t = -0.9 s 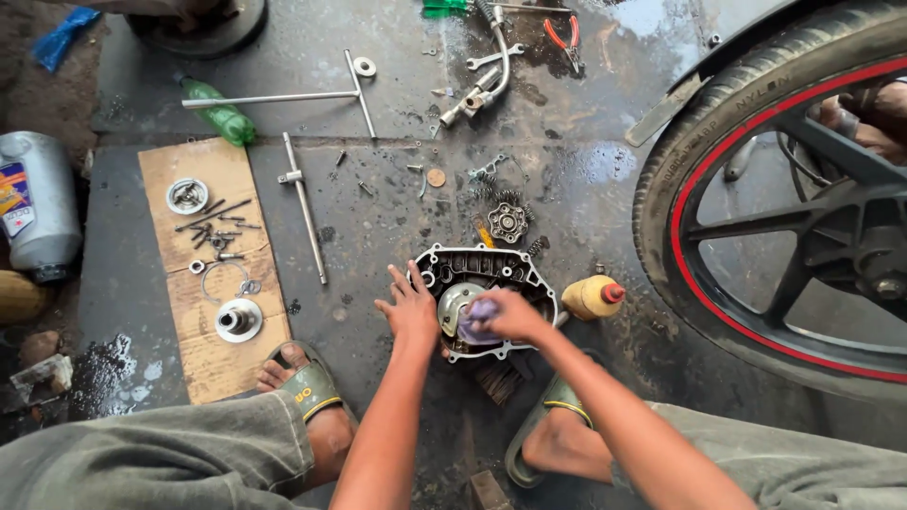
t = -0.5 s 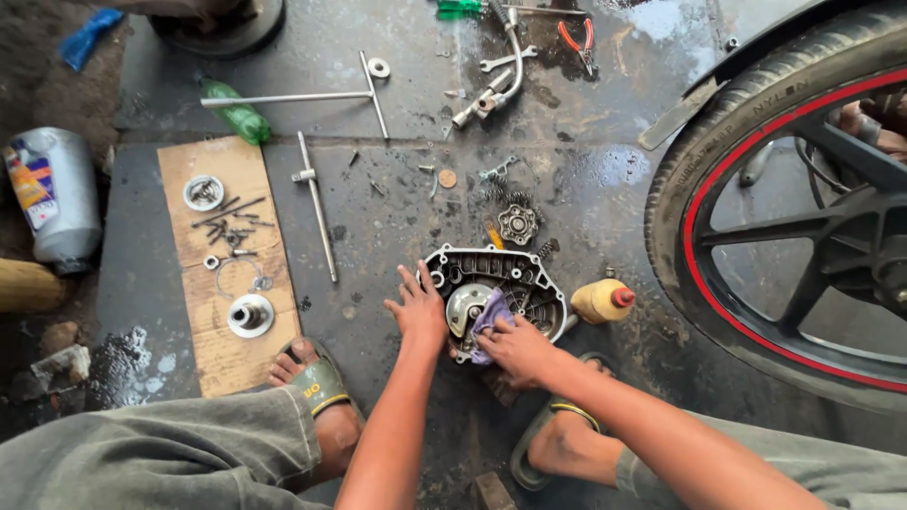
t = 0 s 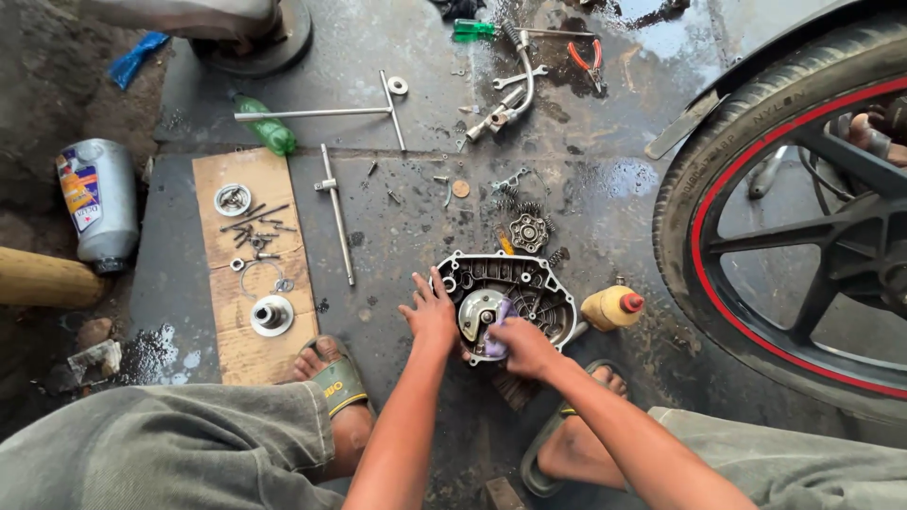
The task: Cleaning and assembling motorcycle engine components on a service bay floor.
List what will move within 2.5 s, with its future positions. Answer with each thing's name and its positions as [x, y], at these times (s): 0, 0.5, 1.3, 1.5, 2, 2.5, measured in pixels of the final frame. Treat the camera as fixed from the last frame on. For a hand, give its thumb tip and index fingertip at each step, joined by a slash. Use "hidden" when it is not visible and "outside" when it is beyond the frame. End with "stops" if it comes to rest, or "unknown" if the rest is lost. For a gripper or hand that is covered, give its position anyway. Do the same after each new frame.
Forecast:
purple cleaning rag: [497, 330] [486, 309] [480, 312] [483, 314] [478, 320] [481, 281]
left hand: [466, 359]/[428, 267] [467, 353]/[427, 264] [456, 331]/[431, 268] [462, 331]/[433, 269] [460, 334]/[433, 269] [471, 356]/[434, 269]
right hand: [502, 358]/[489, 338] [491, 344]/[476, 328] [477, 354]/[463, 330] [476, 356]/[470, 332] [476, 343]/[464, 313] [481, 291]/[471, 268]

